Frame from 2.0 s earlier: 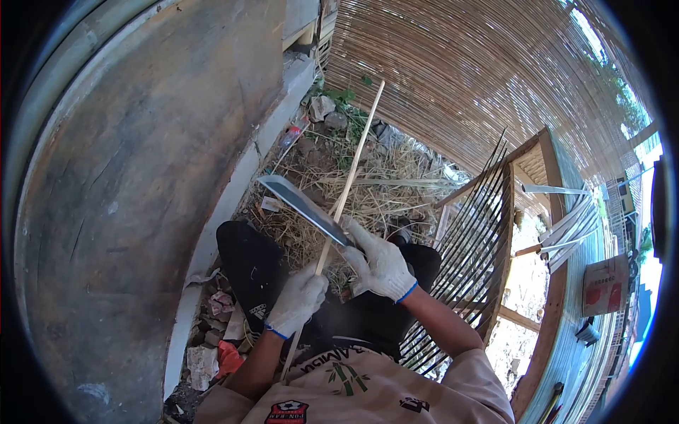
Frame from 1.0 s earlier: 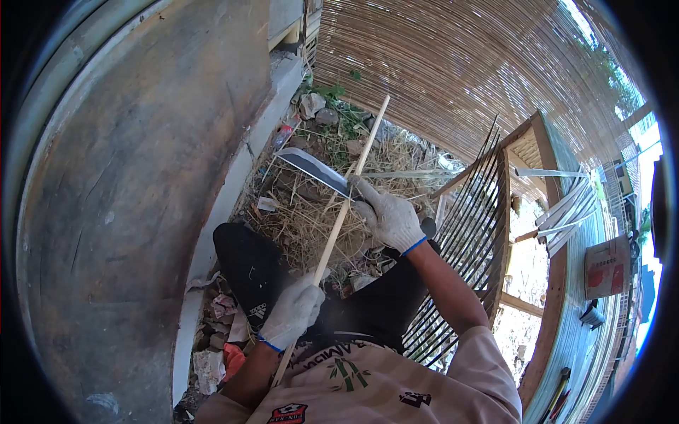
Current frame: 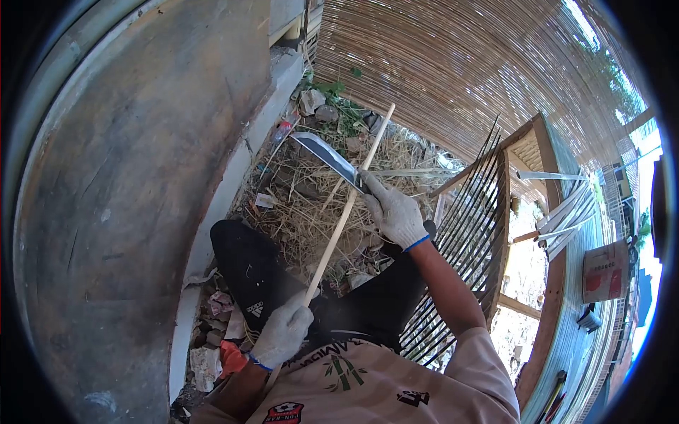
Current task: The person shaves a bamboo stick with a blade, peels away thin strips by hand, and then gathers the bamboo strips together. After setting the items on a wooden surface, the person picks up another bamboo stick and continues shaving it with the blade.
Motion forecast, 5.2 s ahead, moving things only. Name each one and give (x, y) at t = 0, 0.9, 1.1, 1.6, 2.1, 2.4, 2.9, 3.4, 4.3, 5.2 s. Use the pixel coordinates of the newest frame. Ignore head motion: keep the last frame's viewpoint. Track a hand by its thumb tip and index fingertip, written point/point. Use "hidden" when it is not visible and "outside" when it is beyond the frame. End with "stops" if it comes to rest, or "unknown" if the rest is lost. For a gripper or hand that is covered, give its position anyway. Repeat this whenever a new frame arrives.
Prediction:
thin bamboo stick: (332, 244) (320, 262) (306, 242) (319, 225) (323, 243) (315, 224) (320, 229) (299, 239) (320, 243) (320, 231)
machete with dark handle: (348, 173) (427, 123) (403, 136) (296, 253) (360, 154) (335, 195) (307, 211) (384, 136) (343, 163) (318, 222)
left hand: (307, 314)/(316, 295) (281, 344)/(292, 326) (283, 320)/(289, 303) (307, 273)/(308, 266) (303, 304)/(301, 279) (299, 286)/(300, 264) (302, 289)/(300, 264) (285, 301)/(289, 284) (299, 308)/(309, 295) (301, 291)/(317, 290)
right hand: (367, 200)/(367, 173) (425, 140)/(431, 131) (412, 157)/(422, 135) (321, 273)/(311, 240) (376, 181)/(380, 158) (360, 223)/(362, 195) (333, 236)/(329, 205) (395, 166)/(399, 149) (365, 194)/(365, 172) (347, 250)/(344, 215)

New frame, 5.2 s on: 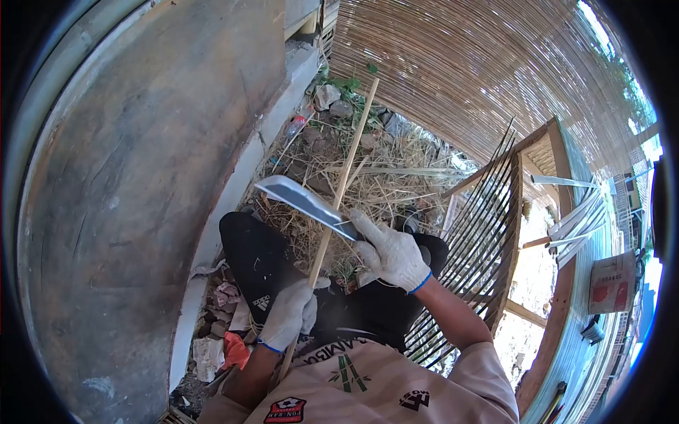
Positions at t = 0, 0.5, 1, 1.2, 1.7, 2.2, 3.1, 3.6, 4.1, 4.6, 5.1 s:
thin bamboo stick: (330, 226) (335, 234) (338, 223) (342, 242) (337, 242) (333, 233) (337, 247) (341, 251) (344, 240) (348, 252) (341, 248)
machete with dark handle: (329, 217) (336, 194) (319, 236) (354, 196) (353, 200) (305, 262) (327, 234) (337, 230) (326, 256) (350, 208) (346, 222)
left hand: (308, 286)/(325, 286) (309, 294)/(326, 293) (314, 284)/(323, 290) (319, 294)/(330, 293) (315, 294)/(325, 294) (313, 283)/(319, 289) (315, 298)/(324, 295) (314, 305)/(325, 304) (314, 292)/(332, 300) (315, 305)/(334, 312) (311, 300)/(329, 308)
right hand: (357, 247)/(356, 211) (356, 225)/(352, 195) (345, 263)/(337, 232) (372, 220)/(372, 193) (370, 222)/(373, 192) (334, 281)/(325, 252) (356, 252)/(352, 225) (367, 251)/(362, 222) (357, 276)/(349, 246) (375, 237)/(373, 209) (375, 233)/(383, 190)

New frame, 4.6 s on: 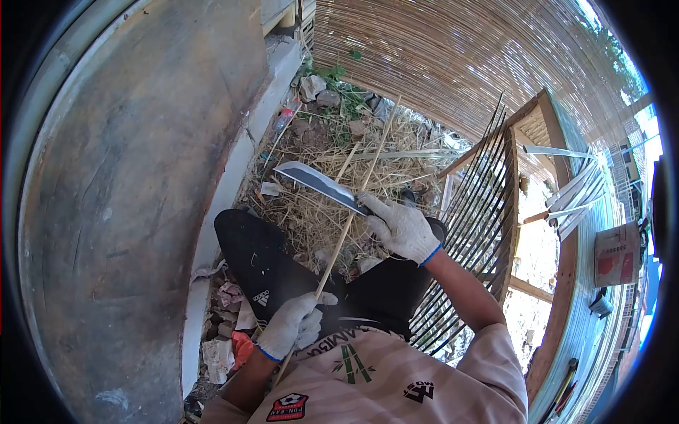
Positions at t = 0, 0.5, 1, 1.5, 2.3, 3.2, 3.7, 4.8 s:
thin bamboo stick: (342, 240) (334, 235) (331, 234) (332, 236) (158, 117) (294, 225) (311, 255) (329, 229)
machete with dark handle: (339, 194) (337, 209) (349, 182) (352, 170) (376, 161) (352, 161) (374, 169) (399, 133)
left hand: (313, 295)/(333, 302) (308, 291)/(327, 298) (304, 294)/(323, 299) (304, 297)/(320, 304) (170, 183)/(169, 167) (289, 248)/(296, 236) (413, 349)/(409, 241) (292, 292)/(294, 282)
right hand: (367, 222)/(363, 193) (367, 218)/(372, 173) (377, 208)/(382, 171) (374, 191)/(377, 164) (361, 199)/(348, 189) (320, 180)/(318, 190) (350, 182)/(345, 187) (382, 141)/(375, 149)

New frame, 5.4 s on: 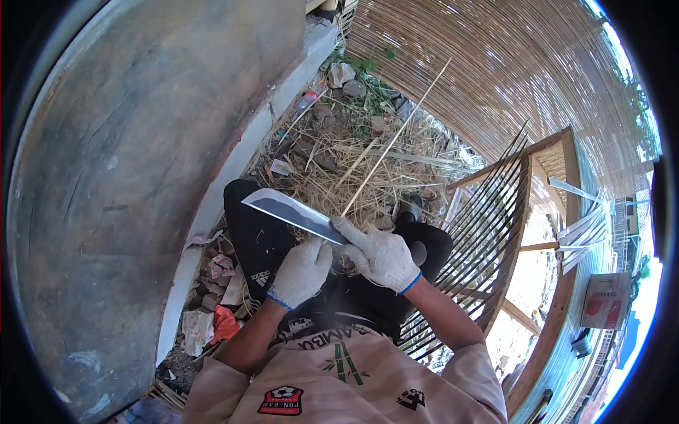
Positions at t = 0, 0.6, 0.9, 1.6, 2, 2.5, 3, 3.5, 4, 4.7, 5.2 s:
thin bamboo stick: (348, 208) (353, 214) (353, 228) (332, 262) (327, 225) (333, 210) (332, 215) (334, 236) (324, 257) (335, 196) (333, 199)
machete with dark handle: (317, 224) (355, 185) (398, 148) (466, 123) (365, 174) (307, 225) (326, 196) (381, 154) (455, 133) (316, 220) (319, 207)
left hand: (326, 246)/(326, 240) (322, 264)/(324, 249) (311, 284)/(315, 270) (266, 322)/(273, 312) (292, 282)/(288, 287) (298, 274)/(299, 279) (296, 276)/(297, 280) (283, 300)/(284, 304) (257, 327)/(255, 330) (297, 258)/(307, 260) (294, 270)/(296, 272)
right hand: (349, 246)/(344, 215) (374, 212)/(375, 183) (411, 180)/(415, 157) (468, 141)/(471, 130) (383, 203)/(385, 176) (330, 246)/(328, 216) (350, 219)/(349, 192) (398, 179)/(400, 157) (459, 154)/(461, 146) (340, 246)/(338, 206) (341, 238)/(338, 202)

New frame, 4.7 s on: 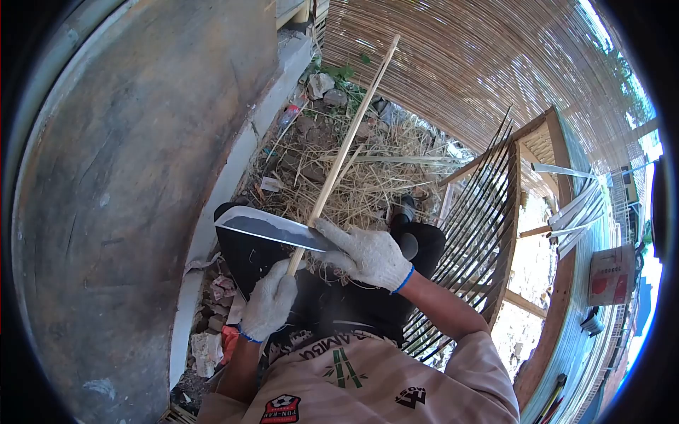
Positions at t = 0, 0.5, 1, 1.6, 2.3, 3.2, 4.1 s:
thin bamboo stick: (317, 210) (317, 213) (326, 247) (298, 255) (336, 214) (341, 236) (329, 256)
machete with dark handle: (301, 235) (303, 222) (358, 163) (440, 132) (325, 226) (320, 233) (350, 194)
left hand: (288, 274)/(298, 274) (286, 285)/(289, 287) (284, 315)/(285, 312) (245, 342)/(244, 342) (290, 294)/(292, 290) (294, 305)/(289, 304) (280, 322)/(276, 319)
right hand: (327, 258)/(321, 220) (328, 250)/(321, 216) (380, 192)/(381, 168) (445, 151)/(449, 140) (338, 243)/(332, 248) (331, 237)/(336, 256) (361, 200)/(364, 216)

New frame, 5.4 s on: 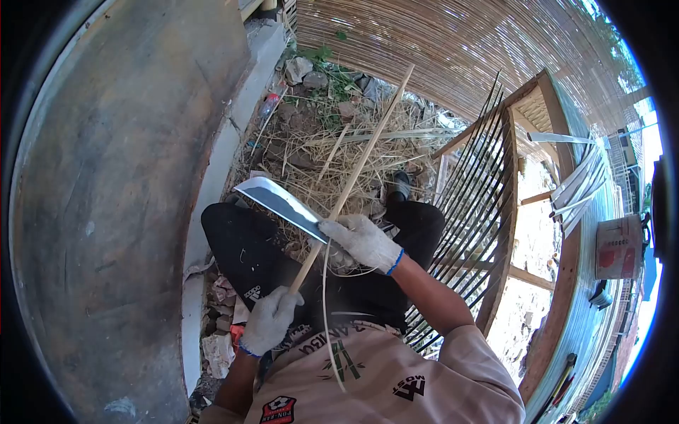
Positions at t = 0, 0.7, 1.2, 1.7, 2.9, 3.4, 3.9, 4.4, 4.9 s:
thin bamboo stick: (333, 215) (325, 227) (317, 251) (311, 267) (332, 205) (327, 222) (318, 243) (313, 252) (315, 265)
machete with dark handle: (307, 219) (314, 204) (341, 174) (368, 154) (313, 208) (320, 195) (335, 180) (351, 161) (382, 140)
left hand: (290, 296)/(296, 304) (282, 301)/(288, 307) (272, 322)/(276, 326) (259, 341)/(261, 341) (295, 280)/(307, 288) (285, 299)/(295, 307) (266, 323)/(276, 328) (258, 333)/(264, 339) (254, 347)/(260, 350)
right hand: (322, 224)/(325, 244) (326, 205)/(331, 228) (352, 177)/(354, 197) (378, 158)/(380, 180) (325, 210)/(330, 227) (334, 200)/(338, 217) (348, 186)/(351, 205) (363, 168)/(365, 183) (393, 145)/(395, 168)

